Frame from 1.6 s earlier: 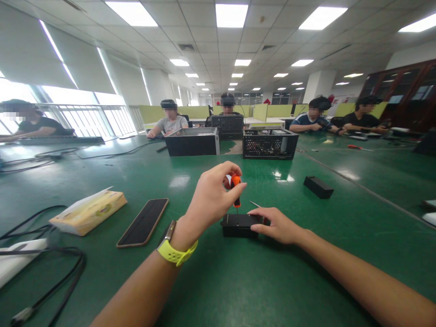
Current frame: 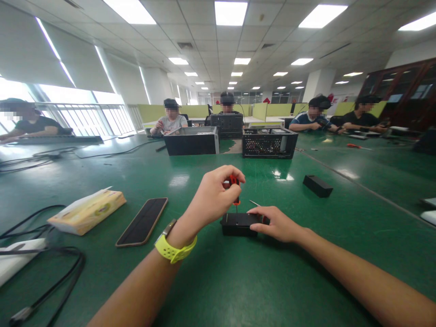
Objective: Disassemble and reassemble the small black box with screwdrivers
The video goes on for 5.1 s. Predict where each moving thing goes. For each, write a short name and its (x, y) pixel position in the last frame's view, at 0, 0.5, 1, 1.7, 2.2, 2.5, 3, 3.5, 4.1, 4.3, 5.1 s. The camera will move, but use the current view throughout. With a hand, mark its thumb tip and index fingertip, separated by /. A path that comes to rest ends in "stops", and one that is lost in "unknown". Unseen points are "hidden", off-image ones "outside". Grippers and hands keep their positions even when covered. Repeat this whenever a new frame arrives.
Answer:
orange and black screwdriver: (236, 196) (229, 188) hidden hidden hidden hidden hidden hidden hidden hidden hidden
small clear screwdriver: (258, 205) (258, 205) (267, 211) (277, 194) (274, 197) (274, 198) (275, 202) (276, 201) (274, 209) (275, 211) (274, 213)
left hand: (235, 187)/(243, 186) (238, 186)/(247, 196) (245, 229)/(242, 197) (242, 233)/(242, 214) (240, 230)/(241, 216) (240, 230)/(241, 216) (241, 226)/(241, 217) stops
right hand: (251, 228)/(247, 218) (251, 229)/(247, 217) (265, 209)/(268, 204) (282, 183)/(280, 184) (281, 186)/(277, 186) (281, 187)/(276, 187) (284, 192)/(280, 189) (285, 192)/(282, 191) (281, 205)/(282, 206) (283, 203)/(285, 205) (282, 211)/(281, 212)

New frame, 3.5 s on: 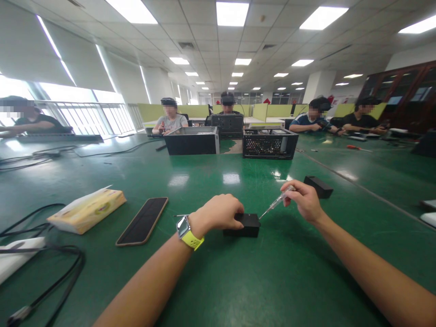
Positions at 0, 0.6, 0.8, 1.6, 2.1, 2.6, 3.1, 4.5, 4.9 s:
small clear screwdriver: (277, 202) (275, 209) (276, 211) (275, 214) (271, 220) (274, 201) stops
left hand: (241, 227)/(242, 217) (240, 229)/(241, 217) (240, 228)/(241, 218) (240, 226)/(241, 217) (240, 229)/(243, 213) (242, 229)/(244, 213) (244, 232)/(243, 216) (226, 232)/(229, 220) (231, 229)/(233, 210)
right hand: (286, 192)/(283, 192) (282, 205)/(283, 207) (284, 203)/(286, 206) (283, 212)/(282, 213) (276, 225)/(276, 224) (279, 206)/(282, 210) (270, 199)/(271, 200) (253, 232)/(250, 217) (253, 230)/(250, 216)

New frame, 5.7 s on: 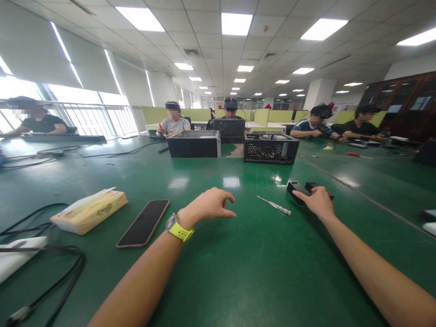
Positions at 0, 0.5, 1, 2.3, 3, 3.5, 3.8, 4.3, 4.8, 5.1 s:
orange and black screwdriver: hidden hidden hidden (235, 198) (278, 197) (282, 194) (274, 198) (273, 198) (271, 199) (273, 203)
small black box: (298, 192) (293, 184) stops
small black box: (317, 189) (317, 189) (318, 194) (252, 227) (255, 228) (254, 229) (255, 235) stops
left hand: (236, 217)/(233, 205) (236, 218)/(234, 206) (235, 219)/(232, 207) (226, 177)/(225, 169) (263, 195)/(260, 177) (255, 239)/(250, 223) (256, 244)/(253, 227) stops
right hand: (297, 190)/(314, 189) (301, 198)/(300, 195) (316, 194)/(326, 196) (260, 223)/(255, 214) (272, 207)/(263, 209) (270, 203)/(264, 206) (267, 207)/(262, 214) (264, 211)/(270, 220) (266, 212)/(264, 220) (263, 216)/(271, 225)

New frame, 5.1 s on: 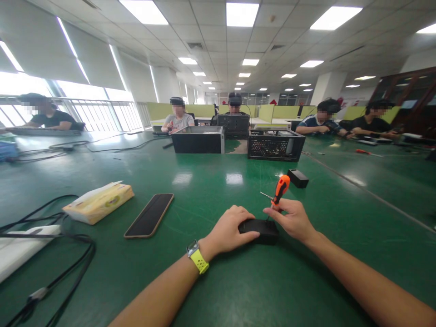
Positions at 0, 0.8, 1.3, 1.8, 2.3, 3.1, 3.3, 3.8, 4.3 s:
left hand: (259, 236)/(257, 222) (261, 235)/(256, 221) (261, 235)/(256, 222) (251, 236)/(255, 219) stops
right hand: (266, 210)/(274, 219) (263, 210)/(270, 219) (267, 207)/(261, 207) (265, 210)/(272, 218) (266, 210)/(263, 207) (265, 209)/(272, 215) (265, 209)/(270, 212) (267, 208)/(267, 195) (274, 201)/(270, 192)

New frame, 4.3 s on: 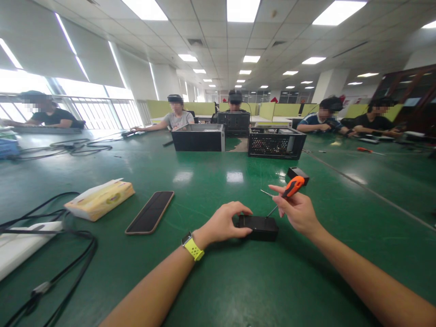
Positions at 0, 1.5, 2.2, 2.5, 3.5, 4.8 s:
orange and black screwdriver: (285, 195) (275, 195) (274, 196) (274, 196) (274, 199) (276, 200)

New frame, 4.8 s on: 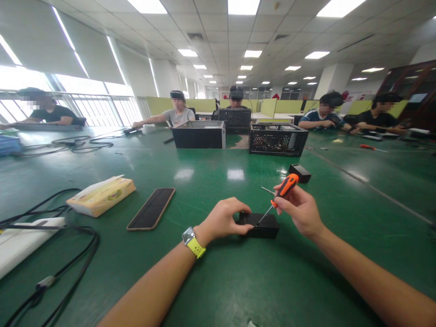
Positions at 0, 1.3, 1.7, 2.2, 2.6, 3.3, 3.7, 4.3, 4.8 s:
orange and black screwdriver: (279, 196) (286, 201) (284, 198) (283, 199) (282, 199) (282, 199) (282, 198) (291, 189) (270, 199)
right hand: (276, 199)/(276, 190) (294, 184)/(292, 184) (296, 186)/(292, 176) (295, 188)/(293, 176) (298, 185)/(291, 175) (299, 184)/(292, 174) (295, 186)/(292, 173) (298, 179)/(298, 175) (277, 203)/(271, 200)

